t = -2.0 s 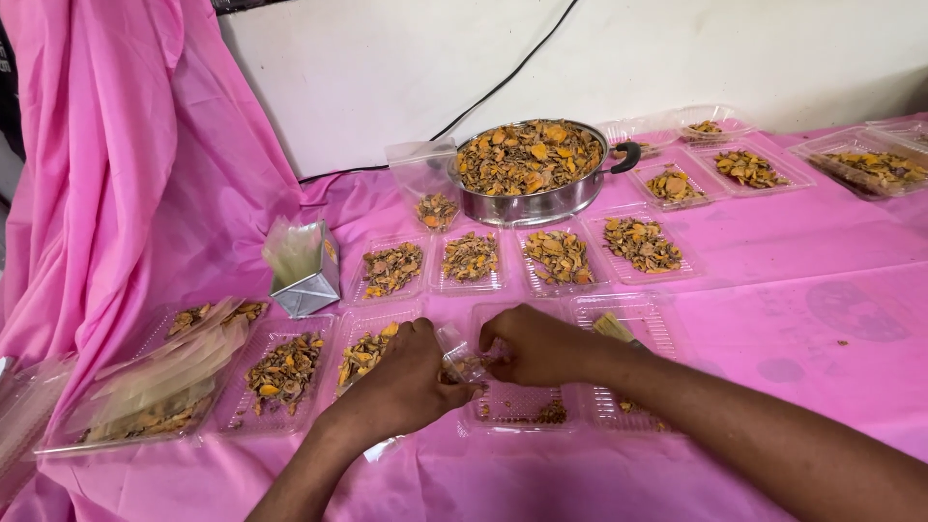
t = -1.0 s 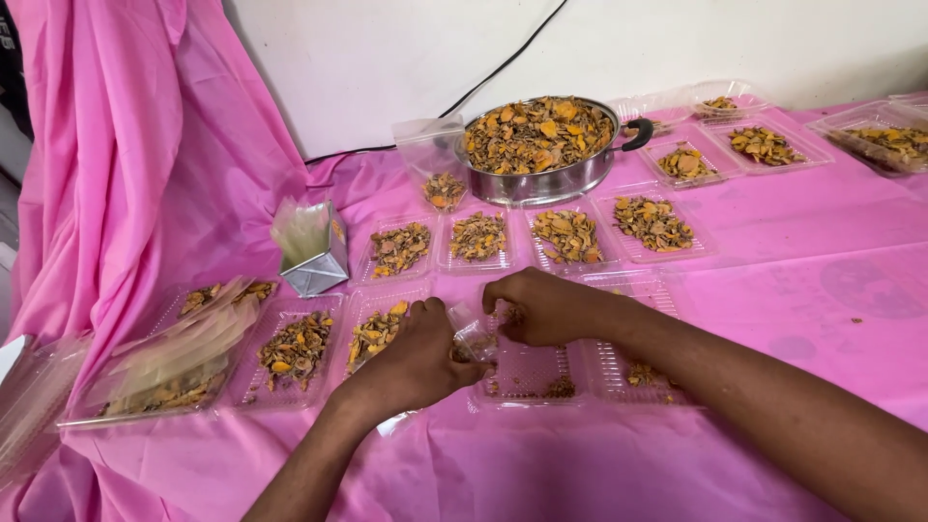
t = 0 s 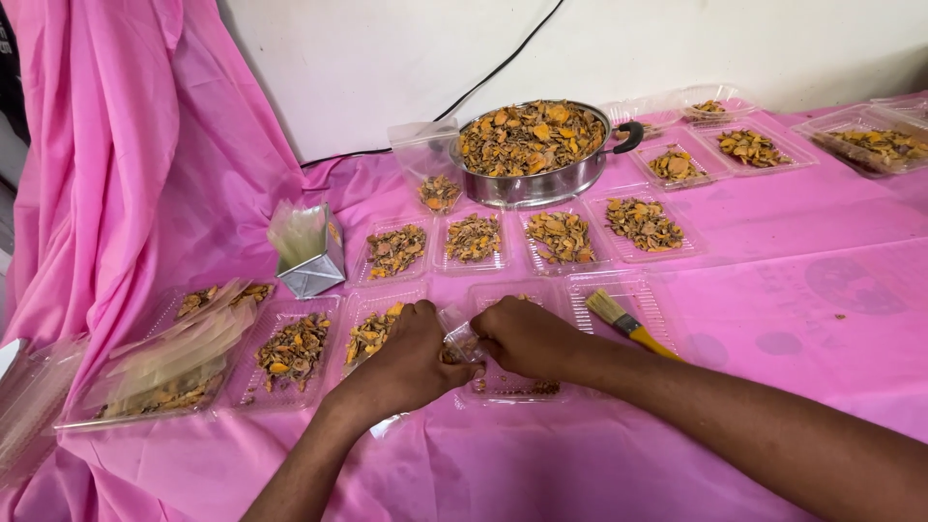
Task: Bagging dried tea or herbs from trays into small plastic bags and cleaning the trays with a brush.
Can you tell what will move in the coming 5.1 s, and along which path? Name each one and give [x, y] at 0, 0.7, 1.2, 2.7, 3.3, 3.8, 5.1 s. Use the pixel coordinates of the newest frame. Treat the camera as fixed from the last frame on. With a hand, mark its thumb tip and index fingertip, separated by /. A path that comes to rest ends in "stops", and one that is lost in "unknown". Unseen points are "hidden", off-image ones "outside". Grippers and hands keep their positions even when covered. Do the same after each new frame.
small clear plastic bag: [455, 344] [439, 303] [423, 308] [456, 346] stops
left hand: [480, 378]/[438, 329] [475, 321]/[416, 273] [460, 303]/[404, 262] [474, 383]/[440, 327] stops
right hand: [491, 349]/[493, 353] [474, 268]/[424, 268] [483, 298]/[425, 292] [518, 303]/[492, 298] [543, 399]/[533, 397] [527, 396]/[500, 386] [540, 395]/[518, 401]

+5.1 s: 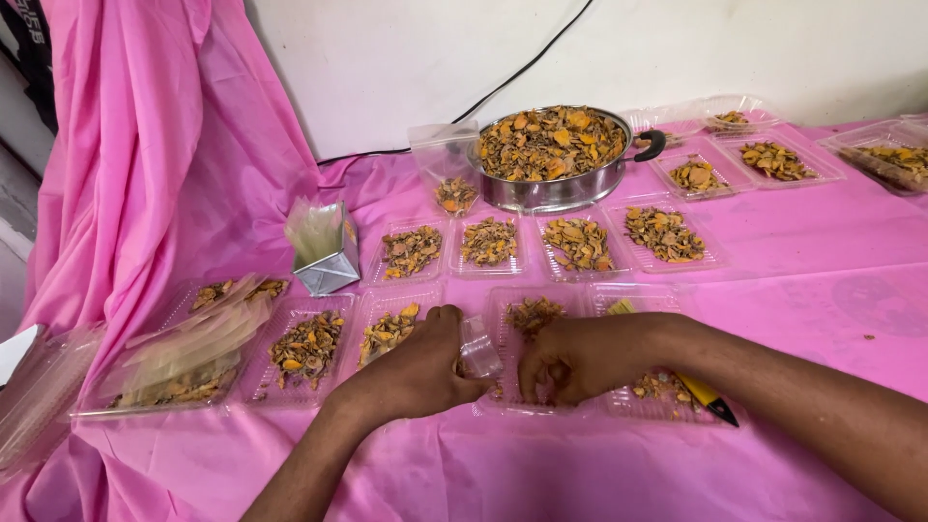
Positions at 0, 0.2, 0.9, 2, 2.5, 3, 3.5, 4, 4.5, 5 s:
small clear plastic bag: [476, 354] [477, 354] [476, 355] [474, 358] [459, 338] [463, 346] [462, 349] [460, 338] [461, 341] [461, 329]
left hand: [490, 391]/[460, 327] [491, 392]/[462, 327] [492, 395]/[461, 327] [492, 386]/[466, 358] [480, 364]/[447, 336] [478, 376]/[451, 341] [489, 373]/[459, 345] [477, 366]/[450, 338] [481, 369]/[461, 345] [489, 355]/[450, 329]
right hand: [559, 402]/[535, 408] [567, 408]/[553, 411] [563, 342]/[551, 342] [563, 321]/[559, 326] [497, 391]/[499, 367] [550, 397]/[548, 379] [581, 318]/[610, 311] [560, 338]/[526, 304] [526, 332]/[515, 322] [549, 313]/[551, 320]

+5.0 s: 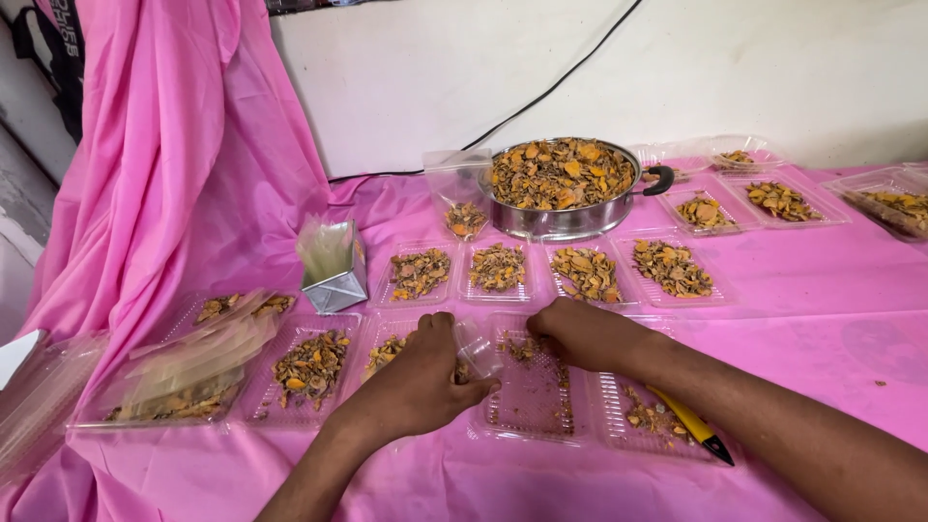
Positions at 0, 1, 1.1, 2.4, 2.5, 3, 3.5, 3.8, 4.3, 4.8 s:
small clear plastic bag: [471, 357] [509, 320] [504, 316] [471, 361] [472, 360] [470, 352] [479, 335] [465, 348] [486, 382] [481, 382]
left hand: [499, 384]/[460, 355] [549, 333]/[491, 275] [543, 331]/[482, 276] [501, 380]/[462, 356] [498, 377]/[461, 356] [498, 381]/[451, 335] [515, 366]/[457, 317] [497, 358]/[445, 315] [500, 415]/[473, 378] [500, 416]/[469, 379]
right hand: [558, 342]/[560, 350] [530, 278]/[504, 284] [532, 263]/[504, 264] [542, 381]/[498, 345] [540, 377]/[498, 347] [541, 366]/[536, 369] [485, 314]/[473, 305] [542, 305]/[518, 297] [574, 377]/[551, 350] [566, 367]/[560, 379]

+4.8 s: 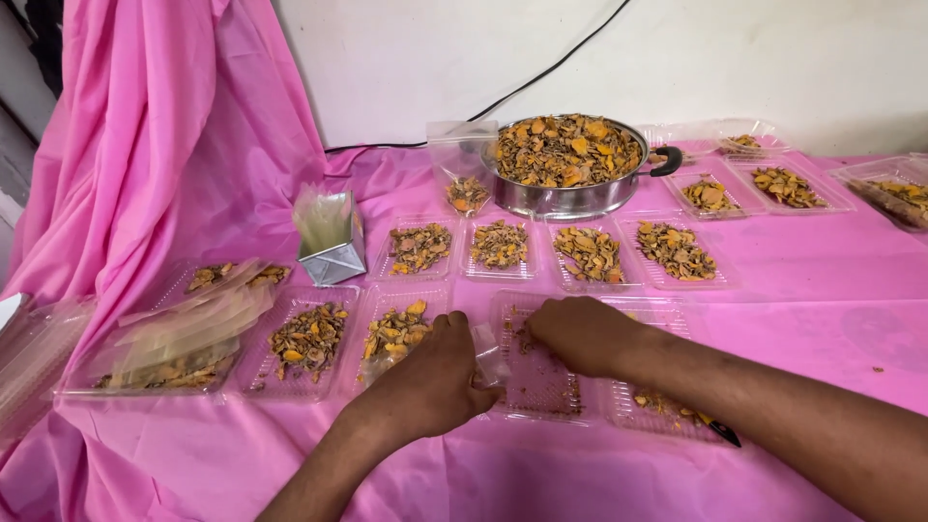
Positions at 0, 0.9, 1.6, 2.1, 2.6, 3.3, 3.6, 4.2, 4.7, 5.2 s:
small clear plastic bag: [483, 360] [482, 321] [480, 365] [494, 365] [497, 353] [503, 359] [502, 359] [502, 357] [496, 348] [482, 341]
yellow-handled paintbrush: [713, 426] [713, 426] [688, 372] [680, 354] [683, 331] [630, 373] [623, 334] [610, 362] [574, 366] [574, 349]
clear plastic tray: [538, 360] [538, 360] [566, 368] [613, 380] stops
left hand: [501, 394]/[470, 357] [522, 331]/[472, 305] [502, 387]/[472, 356] [518, 392]/[488, 358] [521, 378]/[486, 349] [526, 382]/[486, 328] [526, 382]/[486, 327] [526, 376]/[492, 348] [522, 365]/[481, 338] [503, 357]/[469, 338]
right hand: [566, 347]/[560, 359] [497, 302]/[482, 308] [576, 347]/[572, 328] [671, 367]/[700, 362] [690, 339]/[701, 340] [631, 344]/[601, 335] [635, 299]/[611, 292] [609, 331]/[598, 336] [558, 337]/[552, 341] [563, 314]/[568, 319]

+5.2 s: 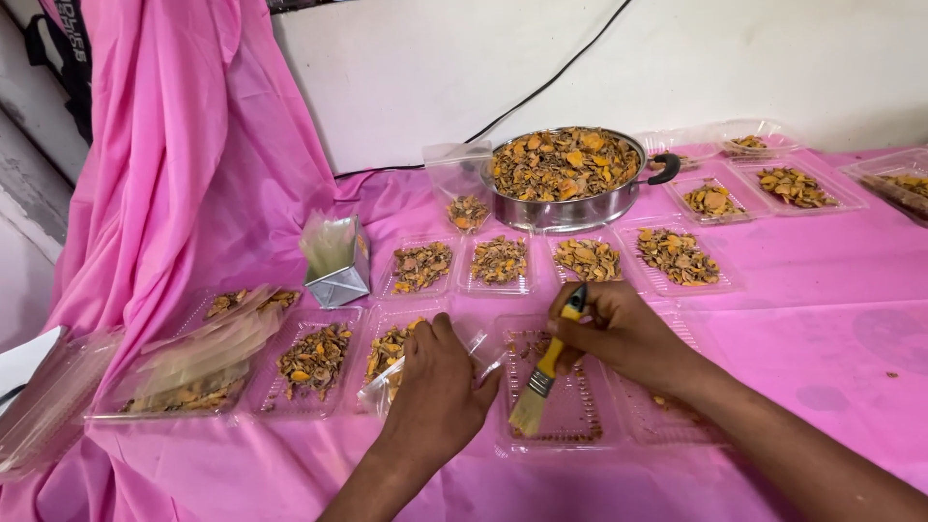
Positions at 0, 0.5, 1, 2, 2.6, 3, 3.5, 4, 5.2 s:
small clear plastic bag: [476, 355] [427, 356] [374, 359] [488, 444] [490, 436] [488, 412] [481, 409] [481, 408] [483, 416]
yellow-handled paintbrush: [550, 361] [559, 346] [549, 364] [580, 352] [570, 314] [550, 294] [551, 314] [554, 292] [540, 301]
left hand: [497, 371]/[463, 353] [462, 355]/[410, 307] [380, 351]/[351, 307] [504, 415]/[521, 399] [508, 400]/[524, 385] [493, 353]/[520, 349] [493, 360]/[513, 344] [488, 347]/[496, 334] [500, 356]/[519, 357]
right hand: [548, 326]/[554, 331] [559, 314]/[561, 324] [549, 330]/[550, 341] [575, 327]/[580, 337] [575, 300]/[570, 299] [555, 271]/[554, 280] [558, 286]/[558, 295] [562, 272]/[557, 278] [543, 281]/[542, 287]

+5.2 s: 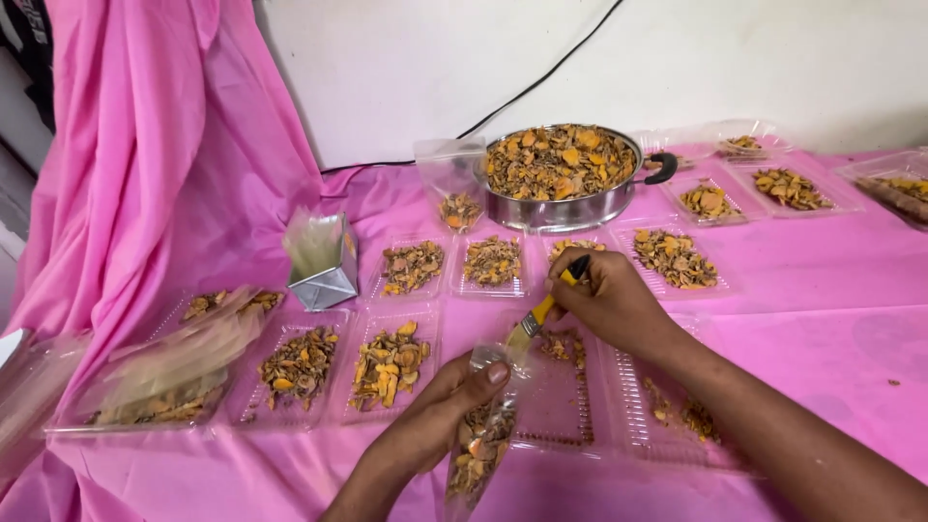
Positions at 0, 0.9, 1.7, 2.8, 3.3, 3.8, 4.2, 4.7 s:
small clear plastic bag: [483, 432] [486, 443] [487, 436] [489, 432] [490, 437] [500, 441] [504, 436] [499, 443]
yellow-handled paintbrush: [544, 307] [576, 296] [578, 328] [529, 278] [535, 272] [562, 270] [572, 275] [628, 272]
left hand: [502, 368]/[520, 368] [510, 382]/[533, 356] [508, 380]/[524, 370] [504, 373]/[519, 357] [511, 376]/[514, 356] [535, 380]/[529, 393] [541, 381]/[524, 398] [540, 383]/[521, 400]
right hand: [547, 287]/[546, 293] [583, 272]/[577, 278] [566, 304]/[565, 312] [526, 288]/[527, 309] [533, 285]/[533, 304] [555, 276]/[574, 286] [558, 272]/[570, 289] [619, 263]/[619, 274]

